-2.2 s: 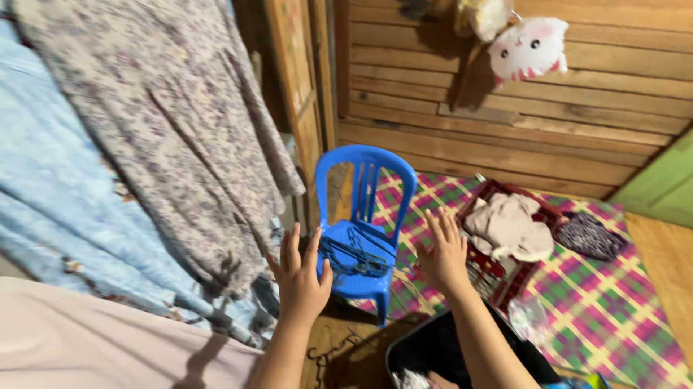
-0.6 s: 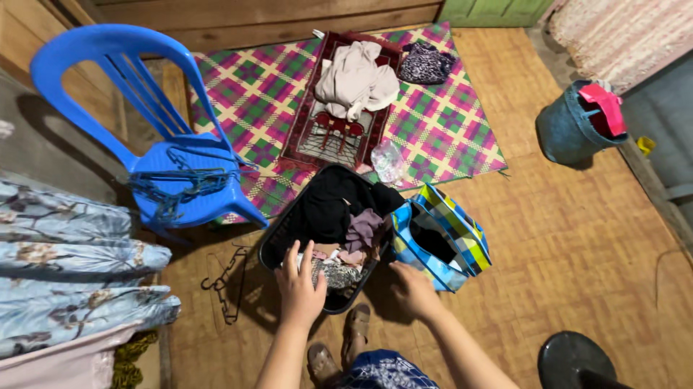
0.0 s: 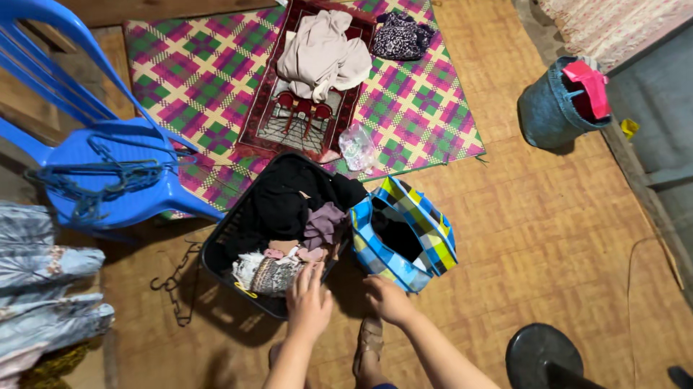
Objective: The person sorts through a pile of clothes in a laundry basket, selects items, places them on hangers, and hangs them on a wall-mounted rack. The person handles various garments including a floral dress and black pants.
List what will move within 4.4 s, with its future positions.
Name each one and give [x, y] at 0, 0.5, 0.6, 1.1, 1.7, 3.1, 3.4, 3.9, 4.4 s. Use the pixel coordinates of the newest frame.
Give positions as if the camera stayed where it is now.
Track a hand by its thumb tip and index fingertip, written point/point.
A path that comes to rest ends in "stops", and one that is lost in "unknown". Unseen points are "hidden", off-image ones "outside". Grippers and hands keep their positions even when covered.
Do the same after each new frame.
pale pink elastic-waist pants: hidden hidden hidden hidden hidden hidden [308, 245] [300, 232] [276, 218]
pink floral garment: [309, 255] [309, 255] [309, 255] [309, 255] [309, 255] [285, 233] [286, 231] [273, 231] [302, 274]
black garment: [287, 197] [287, 197] [287, 197] [294, 199] [269, 211] [304, 201] stops
mauve garment: [323, 225] [323, 225] [323, 225] [321, 232] [316, 214] [338, 216] stops
left hand: [328, 291]/[320, 262] [360, 241]/[360, 222] [349, 234]/[350, 218] [306, 231]/[306, 223] [306, 239]/[301, 224] [247, 210]/[249, 211] [259, 236]/[249, 236] [294, 217]/[296, 211] [214, 189]/[212, 188]
right hand: [369, 296]/[367, 281] [356, 244]/[360, 223] [350, 238]/[355, 219] [333, 218]/[330, 207] [331, 221]/[332, 215] [317, 226]/[314, 225] [326, 210]/[320, 211] [314, 238]/[318, 222] [315, 215]/[302, 201]

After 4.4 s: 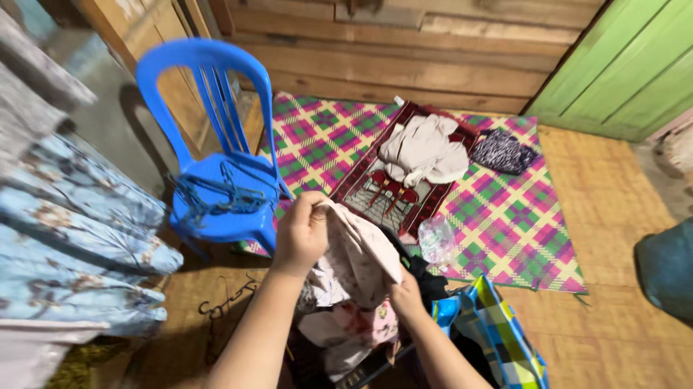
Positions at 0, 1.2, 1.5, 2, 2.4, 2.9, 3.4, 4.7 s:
pale pink elastic-waist pants: [355, 265] [427, 195] [389, 233] [379, 213] [327, 238] [266, 289] [269, 295] [285, 287]
thin wire hanger: [221, 298] [221, 298] [221, 298] [221, 298] [221, 298] [221, 298] [221, 298] [219, 321]
left hand: [324, 202]/[323, 199] [441, 178]/[400, 100] [346, 158]/[352, 153] [151, 203]/[163, 201] [108, 227]/[123, 223] [172, 264]/[176, 257] [204, 289]/[196, 273] [228, 296]/[225, 293]
right hand: [390, 281]/[381, 260] [414, 64]/[408, 75] [371, 223]/[365, 153] [388, 176]/[378, 171] [336, 205]/[334, 205] [268, 264]/[269, 255] [265, 277]/[266, 257] [281, 278]/[275, 269]

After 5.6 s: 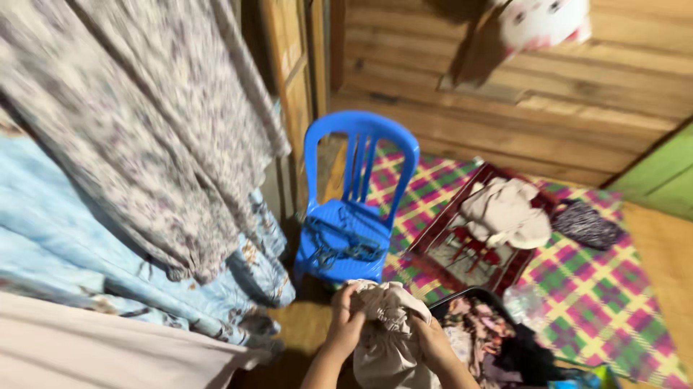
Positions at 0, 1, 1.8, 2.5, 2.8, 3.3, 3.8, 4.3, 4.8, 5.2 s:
pale pink elastic-waist pants: [388, 337] outside [549, 366] [515, 384] [525, 385] [526, 366] [503, 364] [530, 341] [587, 349] [663, 373]
thin wire hanger: hidden hidden hidden [651, 257] [630, 284] [583, 303] outside [594, 283] [636, 268] outside
left hand: [361, 310]/[356, 286] [538, 336]/[538, 327] [508, 323]/[524, 331] [535, 313]/[517, 298] [542, 313]/[522, 296] [514, 310]/[524, 294] [473, 276]/[476, 273] [492, 229]/[482, 220] [466, 236]/[456, 224] [659, 293]/[646, 254]
right hand: [412, 317]/[405, 311] [580, 311]/[547, 334] [564, 325]/[545, 327] [599, 287]/[593, 276] [593, 271]/[576, 271] [544, 316]/[533, 302] [685, 264]/[651, 262] [594, 269]/[580, 276] [652, 267]/[641, 271] [651, 285]/[643, 282]

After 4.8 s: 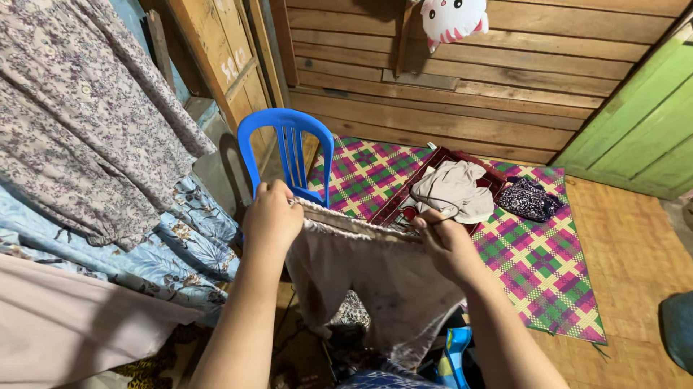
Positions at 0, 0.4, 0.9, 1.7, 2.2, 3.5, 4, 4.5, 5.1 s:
pale pink elastic-waist pants: [368, 281] [392, 289] [394, 287] [339, 299] [252, 310] outside outside outside [144, 328]
thin wire hanger: [395, 221] [422, 233] [411, 228] [326, 247] [229, 260] outside outside outside outside
left hand: [293, 205]/[286, 196] [381, 234]/[378, 209] [390, 243]/[369, 237] [297, 267]/[285, 269] [169, 308]/[163, 304] outside outside outside [91, 333]/[55, 302]
right hand: [414, 221]/[414, 225] [408, 234]/[408, 232] [408, 231]/[407, 230] [361, 254]/[340, 233] [275, 251]/[262, 244] outside outside outside [106, 307]/[82, 272]

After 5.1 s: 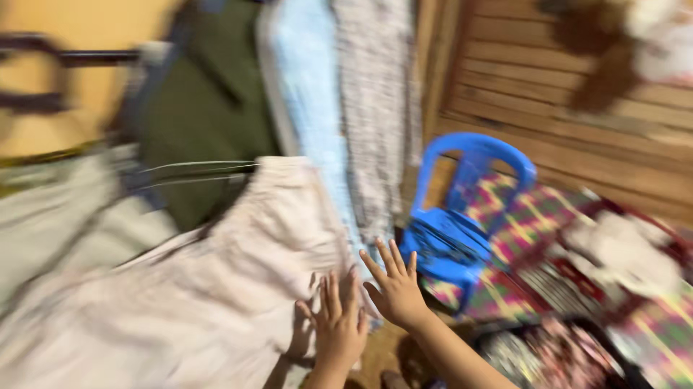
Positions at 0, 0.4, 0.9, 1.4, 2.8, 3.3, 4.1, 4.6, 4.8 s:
pink floral garment: [568, 357] [568, 357] [568, 357] [568, 357] [620, 388] outside outside [575, 381] [539, 335]
left hand: [361, 309]/[353, 276] [440, 359]/[443, 322] [551, 373]/[546, 346] outside/[552, 376] outside/[610, 387] [618, 324]/[667, 337] outside [542, 311]/[533, 305] [495, 283]/[496, 286]
right hand: [369, 290]/[364, 256] [504, 384]/[507, 354] outside outside outside/[633, 382] outside outside/[672, 383] [617, 348]/[610, 346] [574, 317]/[569, 318]

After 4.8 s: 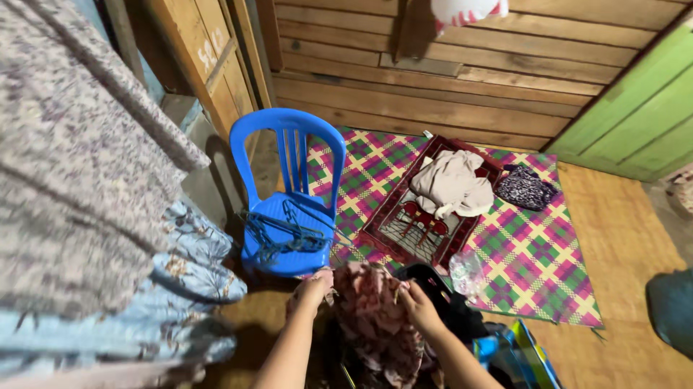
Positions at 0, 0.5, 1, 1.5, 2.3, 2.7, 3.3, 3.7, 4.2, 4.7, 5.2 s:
pink floral garment: [374, 319] [352, 284] [355, 276] [387, 284] [488, 384] [486, 376] [448, 351] [446, 336] [432, 346] [445, 370] [452, 382]
dark blue plastic hanger: [290, 232] [290, 232] [296, 231] [362, 235] [485, 309] [474, 238] [533, 240] [534, 237] [544, 264] [471, 290] [471, 291]
left hand: [327, 271]/[331, 273] [312, 257]/[311, 247] [310, 235]/[309, 236] [372, 255]/[370, 244] [473, 334]/[491, 330] [468, 338]/[478, 328] [450, 306]/[449, 298] [452, 312]/[448, 314] [457, 290]/[451, 301] [465, 298]/[457, 302] [463, 313]/[458, 317]
right hand: [400, 289]/[397, 290] [354, 260]/[354, 260] [356, 261]/[356, 256] [385, 255]/[377, 253] [482, 312]/[474, 294] [487, 288]/[479, 296] [515, 274]/[488, 279] [516, 266]/[490, 270] [546, 277]/[530, 270] [477, 321]/[470, 312] [492, 318]/[488, 326]

